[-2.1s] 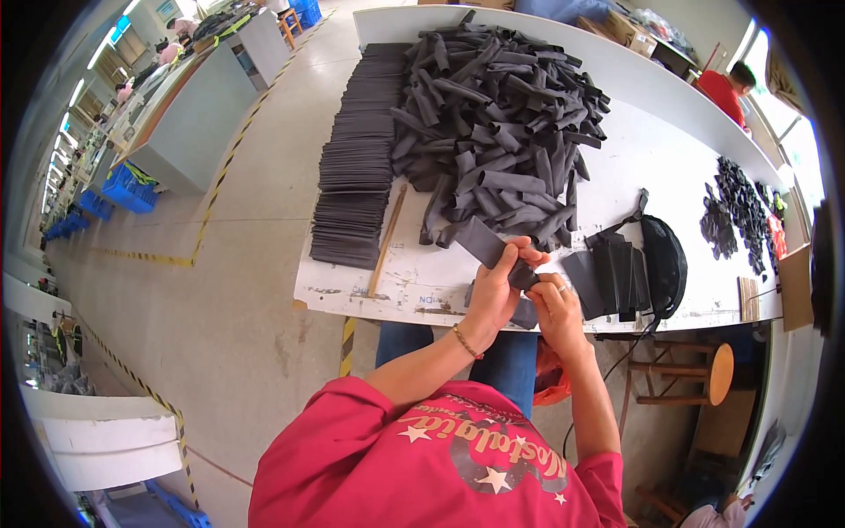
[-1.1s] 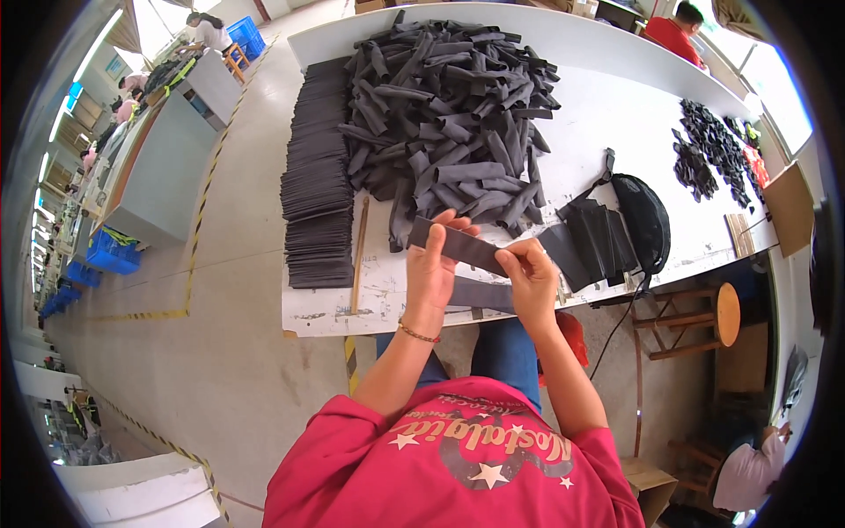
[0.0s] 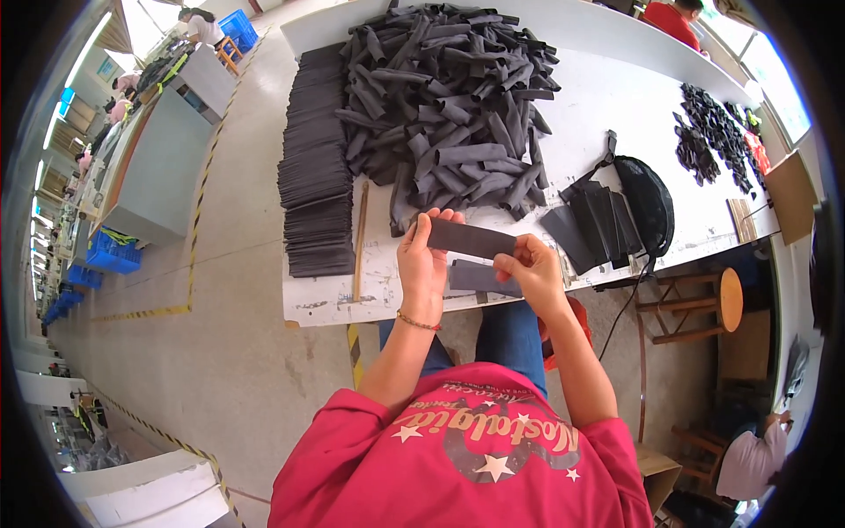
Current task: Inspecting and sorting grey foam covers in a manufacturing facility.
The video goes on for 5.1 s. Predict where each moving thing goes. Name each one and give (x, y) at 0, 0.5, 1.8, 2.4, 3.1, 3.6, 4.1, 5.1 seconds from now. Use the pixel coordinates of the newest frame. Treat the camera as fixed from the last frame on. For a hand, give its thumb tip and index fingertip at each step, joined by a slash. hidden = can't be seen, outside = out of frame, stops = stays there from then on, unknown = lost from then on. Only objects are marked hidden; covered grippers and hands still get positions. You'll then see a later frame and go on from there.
grey fabric sleeve: (467, 239) (489, 277) stops
grey fabric sleeve: hidden hidden (426, 219) (442, 229) (447, 225) (451, 228) stops
flat black insert strip: hidden (566, 239) (496, 251) (493, 263) (503, 247) stops
left hand: (424, 213)/(437, 211) (367, 207)/(370, 205) (416, 215)/(435, 215) (446, 224)/(449, 219) (462, 228)/(464, 221) (458, 225)/(466, 221) (456, 226)/(468, 222) (473, 238)/(479, 232)
right hand: (498, 257)/(505, 253) (530, 275)/(539, 272) (501, 280)/(513, 264) (512, 277)/(504, 257) (519, 266)/(510, 241) (511, 258)/(513, 242) (515, 252)/(516, 242) (506, 256)/(508, 237)

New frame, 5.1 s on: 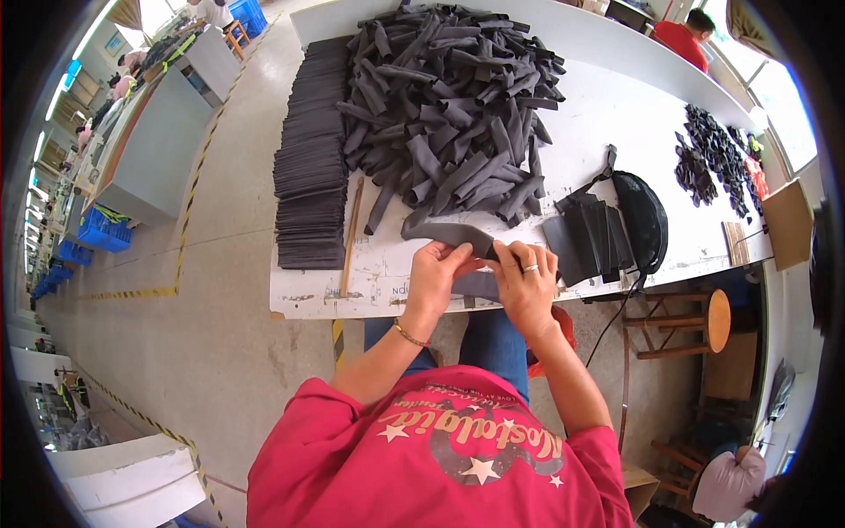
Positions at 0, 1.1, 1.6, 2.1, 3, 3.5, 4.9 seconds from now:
grey fabric sleeve: (449, 234) (425, 236) (430, 232) (438, 245) (445, 249) (438, 258) (434, 247)
flat black insert strip: (499, 253) (468, 261) hidden hidden hidden hidden hidden
left hand: (466, 243)/(472, 238) (453, 230)/(471, 231) (458, 235)/(478, 234) (435, 223)/(456, 217) (422, 219)/(440, 214) (410, 218)/(424, 220) (384, 215)/(401, 210)
right hand: (497, 264)/(500, 245) (468, 276)/(473, 265) (477, 275)/(479, 269) (486, 271)/(488, 268) (486, 286)/(488, 283) (479, 296)/(481, 294) (484, 270)/(488, 267)

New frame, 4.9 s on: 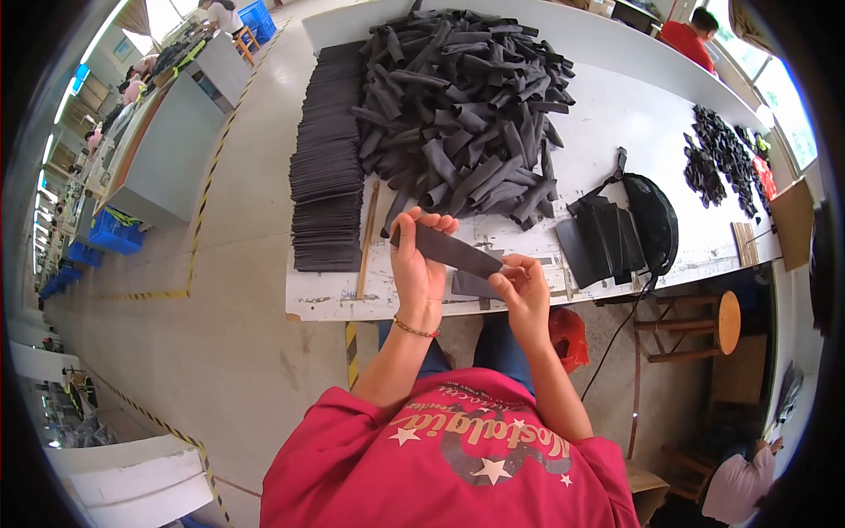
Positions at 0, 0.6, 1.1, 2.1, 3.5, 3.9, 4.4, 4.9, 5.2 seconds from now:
grey fabric sleeve: (446, 248) (471, 239) (485, 232) (485, 240) (472, 245) (479, 255) (471, 281) (470, 287) (465, 286)
left hand: (396, 217)/(414, 211) (446, 232)/(451, 230) (479, 244)/(481, 248) (482, 251)/(481, 256) (476, 256)/(483, 265) (488, 275)/(493, 280) (473, 246)/(484, 242) (472, 247)/(465, 256) (459, 241)/(454, 246)
right hand: (497, 270)/(500, 267) (497, 277)/(506, 264) (518, 261)/(511, 258) (514, 271)/(511, 264) (523, 261)/(510, 262) (509, 273)/(506, 269) (479, 264)/(479, 261) stops

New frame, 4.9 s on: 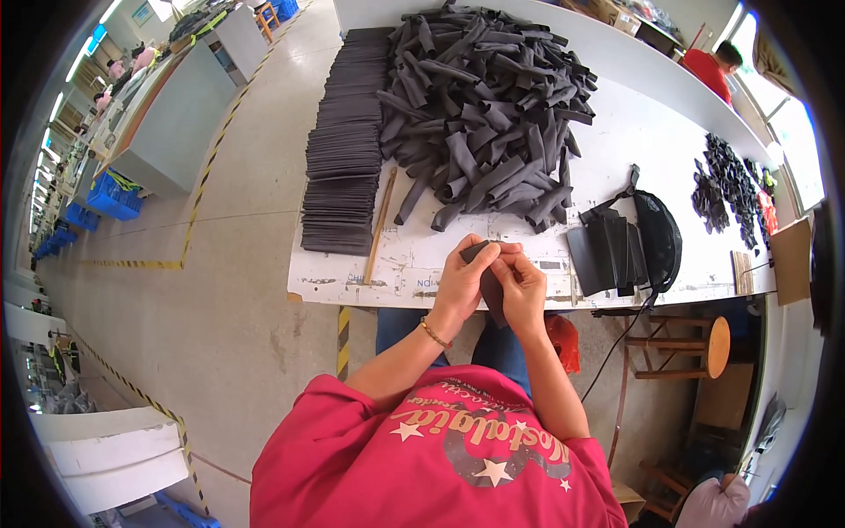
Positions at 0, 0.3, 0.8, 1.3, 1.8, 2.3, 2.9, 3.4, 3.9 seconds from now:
grey fabric sleeve: (490, 282) (485, 282) (463, 258) (530, 253) (510, 261) (510, 261) (510, 261) (510, 261) hidden
grey fabric sleeve: (413, 197) (413, 197) (413, 197) (413, 197) (400, 187) (448, 203) (491, 223) (466, 217) (468, 225)
flat black insert strip: (584, 261) (584, 261) (584, 261) (584, 261) (597, 236) (595, 249) hidden hidden (571, 256)
left hand: (495, 244)/(487, 252) (483, 236)/(476, 241) (431, 213)/(433, 220) (408, 179)/(405, 180) (399, 190)/(400, 194) (447, 207)/(455, 202) (491, 225)/(506, 215) (467, 208)/(473, 202) (476, 219)/(473, 213)
right hand: (495, 261)/(494, 261) (494, 259)/(492, 257) (497, 277)/(495, 281) (554, 258)/(556, 260) (566, 262)/(575, 256) (594, 252)/(593, 246) (517, 251)/(523, 246) (533, 259)/(548, 264) (526, 286)/(542, 271)

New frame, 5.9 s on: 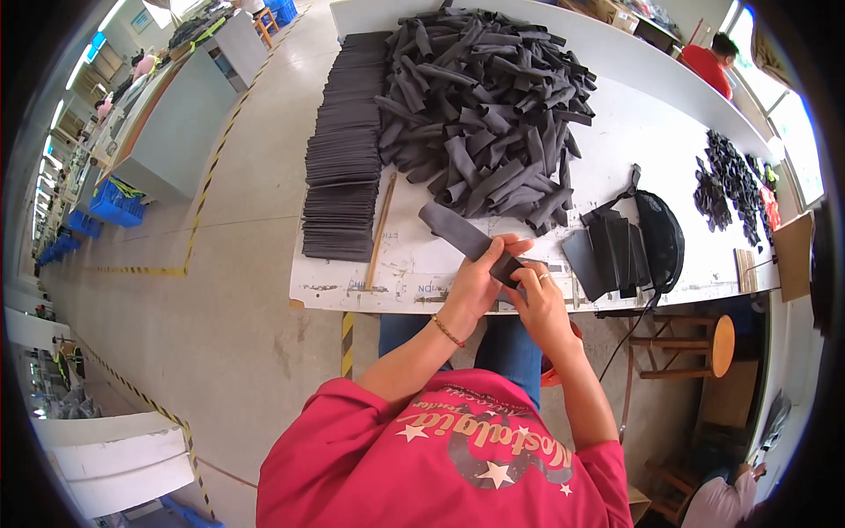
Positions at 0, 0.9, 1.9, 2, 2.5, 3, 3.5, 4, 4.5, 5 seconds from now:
grey fabric sleeve: (461, 234) (458, 242) (467, 230) (476, 239) (521, 243) (530, 266) stops
grey fabric sleeve: hidden hidden hidden hidden hidden (449, 217) (444, 231) (442, 208) (475, 238) (469, 232)
flat black insert strip: hidden hidden (584, 263) (584, 263) (580, 256) (578, 251) (575, 249) (576, 262) (502, 278) (522, 286)
left hand: (493, 237)/(512, 236) (483, 230)/(501, 227) (461, 213)/(484, 206) (453, 218)/(471, 211) (427, 205)/(436, 202) (456, 219)/(448, 213) (442, 220)/(441, 225) (470, 228)/(472, 213) (499, 235)/(503, 240) (482, 224)/(489, 228)
right hand: (513, 288)/(519, 275) (512, 277)/(517, 274) (512, 250)/(506, 255) (507, 257)/(510, 259) (546, 253)/(546, 255) (571, 267)/(584, 262) (572, 269)/(578, 261) (594, 254)/(595, 250) (509, 255)/(518, 250) (531, 261)/(537, 249)

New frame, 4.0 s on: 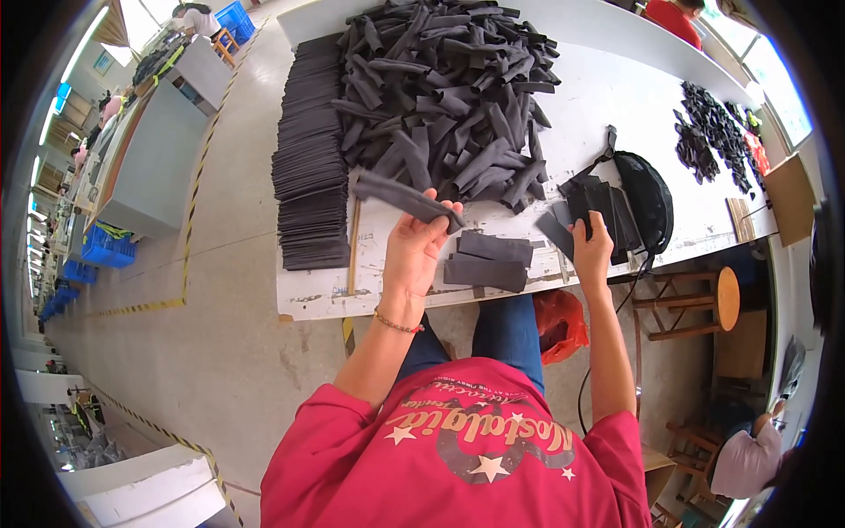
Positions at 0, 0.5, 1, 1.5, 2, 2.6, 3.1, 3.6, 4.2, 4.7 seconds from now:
grey fabric sleeve: (407, 201) (447, 226) (440, 221) (467, 228) (424, 220) (435, 225) (419, 226) (411, 220) (414, 226) (416, 230)
flat black insert strip: (557, 234) (475, 263) (499, 268) (510, 253) (520, 239) (490, 248) (475, 252) (477, 260) (468, 263) (466, 267)
left hand: (437, 216)/(439, 201) (471, 219)/(475, 223) (451, 210)/(460, 212) (484, 246)/(488, 241) (442, 214)/(449, 213) (451, 220)/(456, 215) (465, 225)/(467, 208) (451, 219)/(466, 215) (445, 218)/(460, 218) (458, 228)/(470, 236)
right hand: (576, 222)/(577, 218) (483, 238)/(492, 231) (507, 241)/(512, 227) (506, 233)/(524, 231) (518, 264)/(532, 249) (504, 260)/(502, 244) (479, 264)/(486, 233) (486, 279)/(492, 262) (478, 285)/(482, 272) (471, 278)/(474, 264)

